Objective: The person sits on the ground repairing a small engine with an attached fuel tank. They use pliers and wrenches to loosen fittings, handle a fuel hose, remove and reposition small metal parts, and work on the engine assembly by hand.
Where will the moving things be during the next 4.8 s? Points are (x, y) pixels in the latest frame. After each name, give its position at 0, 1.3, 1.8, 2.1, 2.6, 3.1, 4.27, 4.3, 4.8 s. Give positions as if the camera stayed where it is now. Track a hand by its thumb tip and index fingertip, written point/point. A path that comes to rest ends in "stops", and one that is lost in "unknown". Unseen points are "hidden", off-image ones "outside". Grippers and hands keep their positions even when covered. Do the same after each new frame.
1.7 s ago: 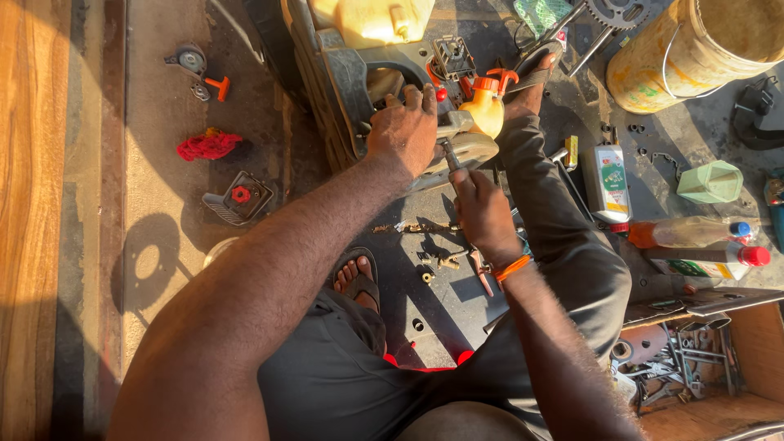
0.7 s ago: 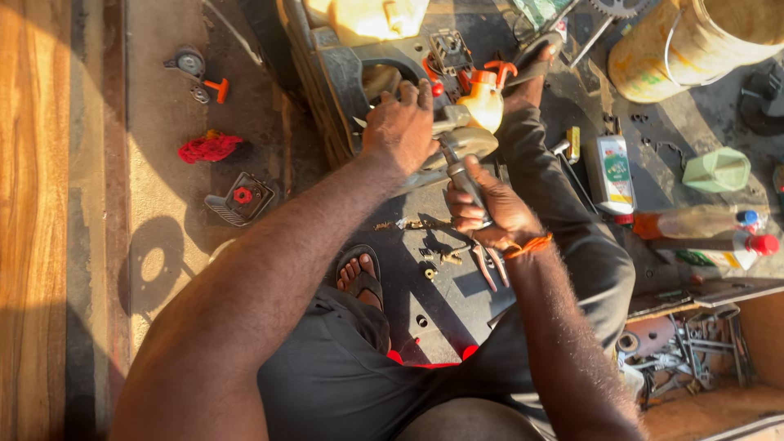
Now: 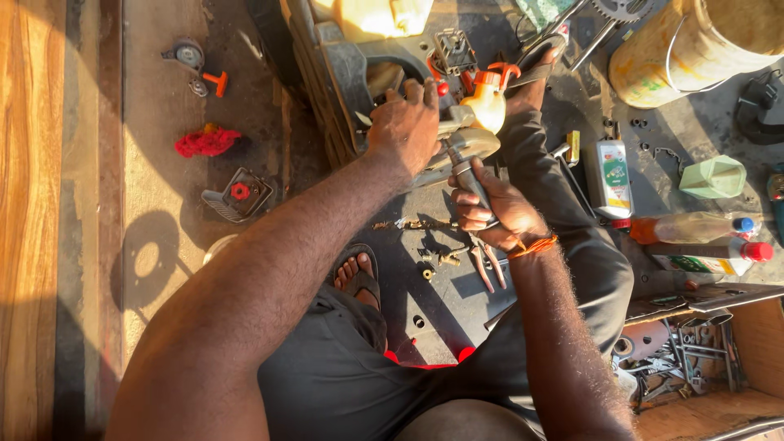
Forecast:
power sprayer with yellowish tank and engine: (392, 61) (392, 64) (392, 67) (394, 69) (392, 67) (394, 71) (417, 114) (418, 118) (418, 124)
grey cylindrical metal tool: (468, 181) (460, 161) (458, 151) (454, 143) (487, 167) (474, 140) (440, 291) (440, 292) (457, 300)
left hand: (437, 152)/(423, 80) (435, 155)/(423, 79) (437, 151)/(425, 80) (436, 153)/(425, 82) (434, 156)/(421, 81) (434, 158)/(420, 82) (432, 139)/(409, 74) (431, 138)/(406, 76) unknown
right hand: (480, 163)/(463, 181) (446, 178)/(467, 180) (451, 179)/(476, 172) (452, 167)/(464, 190) (471, 159)/(454, 188) (448, 173)/(456, 181) (425, 301)/(433, 286) (427, 302)/(434, 288) (446, 298)/(445, 297)

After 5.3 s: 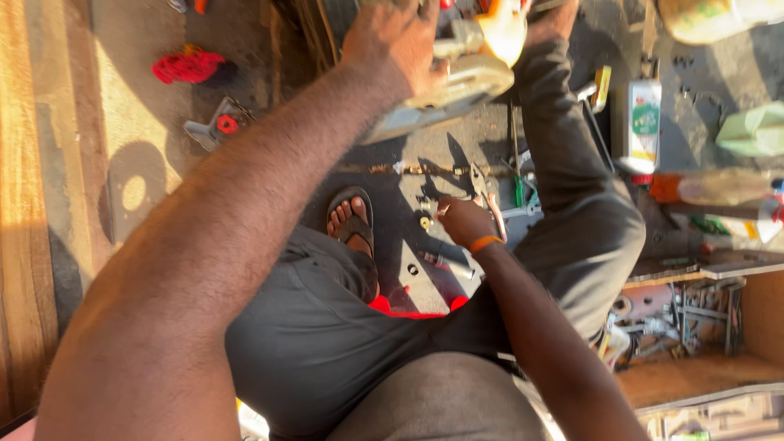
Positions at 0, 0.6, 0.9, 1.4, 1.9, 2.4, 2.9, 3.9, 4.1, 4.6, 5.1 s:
power sprayer with yellowish tank and engine: (423, 61) outside outside (386, 11) (428, 82) (426, 114) (427, 90) (430, 43) (434, 38) (427, 19) (433, 0)
left hand: (448, 72)/outside (431, 90)/outside (418, 87)/(383, 5) (423, 153)/(411, 92) (424, 218)/(341, 205) (405, 206)/(340, 192) (427, 193)/(360, 194) (381, 89)/(326, 69) (372, 103)/(318, 82) (303, 16)/(273, 15) (199, 36)/(162, 20)
right hand: (432, 214)/(438, 208) outside outside (428, 94)/(422, 88) (457, 206)/(458, 196) (482, 126)/(491, 83) (486, 83)/(484, 41) (450, 54)/(488, 24) (436, 76)/(461, 47) (467, 173)/(470, 163) (441, 182)/(445, 180)

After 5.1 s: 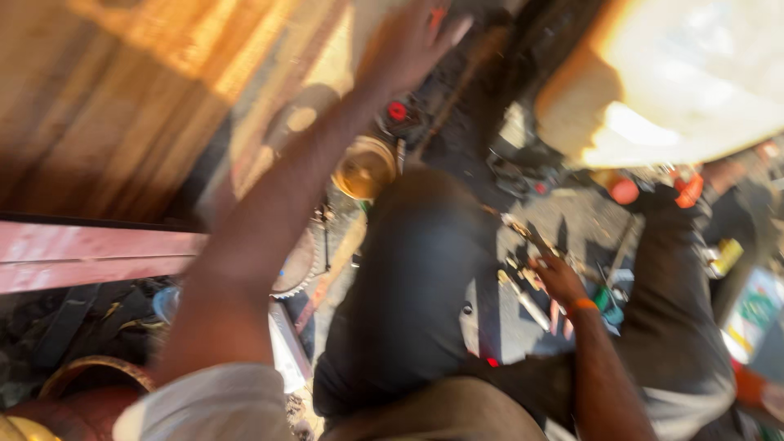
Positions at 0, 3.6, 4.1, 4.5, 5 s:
small brass hose fitting: (528, 277) (528, 277) (528, 277) (522, 275) (538, 263)
right hand: (524, 254)/(525, 256) (585, 162)/(594, 169) (576, 261)/(588, 265) (519, 276)/(517, 261) (528, 274)/(532, 264)

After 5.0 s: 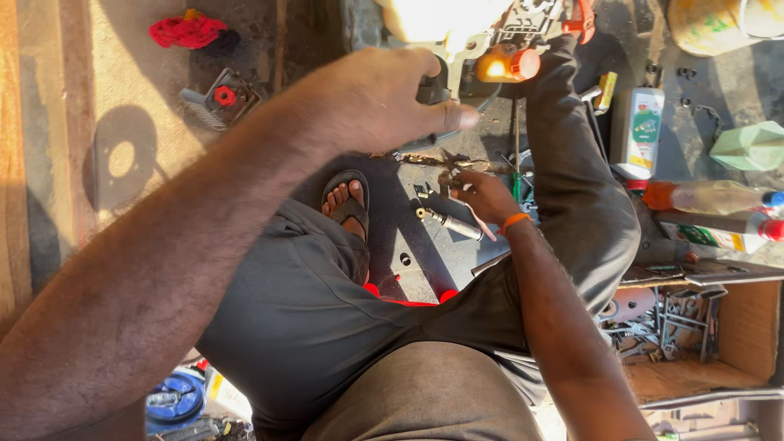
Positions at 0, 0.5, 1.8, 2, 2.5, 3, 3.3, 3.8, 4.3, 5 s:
brass valve with grey hose: (431, 86) (483, 144) (491, 75) (489, 71) (462, 27) (455, 100) (440, 135) (492, 115) (519, 203) (466, 148)
small brass hose fitting: (448, 183) (509, 134) hidden hidden (452, 157) (509, 127) (535, 120) (572, 121) (579, 136) (589, 161)
left hand: (477, 120)/(431, 69) (494, 192)/(486, 128) (474, 66)/(478, 85) (479, 61)/(474, 85) outside/(460, 21) (496, 115)/(486, 97) (499, 117)/(496, 118) (530, 127)/(537, 116) (589, 223)/(592, 205) (520, 151)/(504, 154)
right hand: (450, 191)/(451, 178) (506, 159)/(495, 148) (459, 166)/(459, 151) (458, 160)/(459, 145) (452, 135)/(441, 150) (496, 146)/(482, 134) (525, 123)/(508, 131) (553, 133)/(530, 141) (613, 255)/(639, 244) (526, 182)/(526, 163)

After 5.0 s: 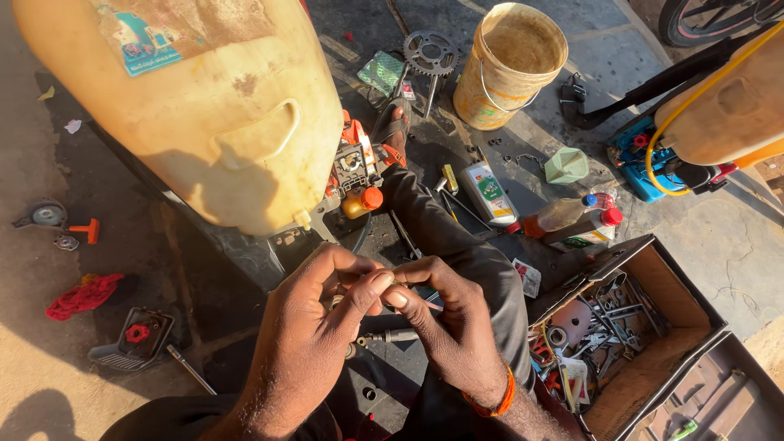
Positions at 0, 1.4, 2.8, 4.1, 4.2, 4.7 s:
brass valve with grey hose: (341, 294) (313, 278) (306, 294) (333, 230) (331, 228) (350, 228)
small brass hose fitting: (394, 287) (350, 269) (358, 265) (462, 212) (442, 229) (378, 260)
left hand: (379, 277)/(373, 282) (330, 280)/(330, 268) (346, 276)/(344, 264) (318, 198)/(332, 196) (314, 195)/(328, 192) (327, 198)/(340, 195)
right hand: (393, 299)/(390, 282) (359, 284)/(360, 253) (380, 268)/(372, 265) (464, 233)/(466, 233) (450, 246)/(455, 242) (390, 277)/(398, 264)

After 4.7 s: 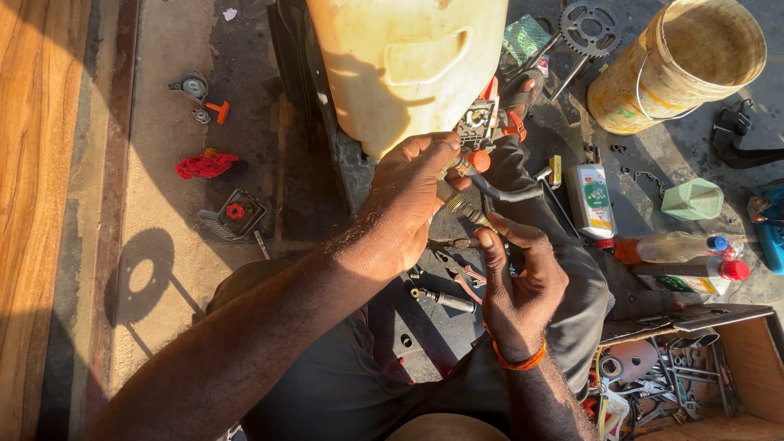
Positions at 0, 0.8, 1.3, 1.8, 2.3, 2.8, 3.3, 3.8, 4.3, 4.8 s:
brass valve with grey hose: (458, 178) (456, 183) (414, 180) (414, 186) (433, 185) (476, 197) (480, 202) (481, 209) (478, 208) (484, 201)
small brass hose fitting: (475, 217) (462, 217) (441, 205) (446, 205) (451, 209) (496, 217) (492, 224) (503, 231) (496, 230) (494, 224)
left hand: (450, 140)/(458, 143) (449, 175)/(455, 159) (409, 180)/(416, 166) (419, 186)/(417, 173) (447, 192)/(441, 170) (482, 200)/(476, 172) (483, 206)/(477, 175) (484, 203)/(482, 184) (482, 204)/(481, 183) (489, 206)/(486, 171)
right hand: (481, 237)/(493, 228) (465, 234)/(475, 221) (445, 223)/(458, 210) (469, 216)/(451, 226) (474, 220)/(459, 226) (505, 234)/(500, 224) (507, 235)/(503, 234) (497, 239)/(506, 228) (497, 238)/(503, 231) (510, 230)/(494, 243)

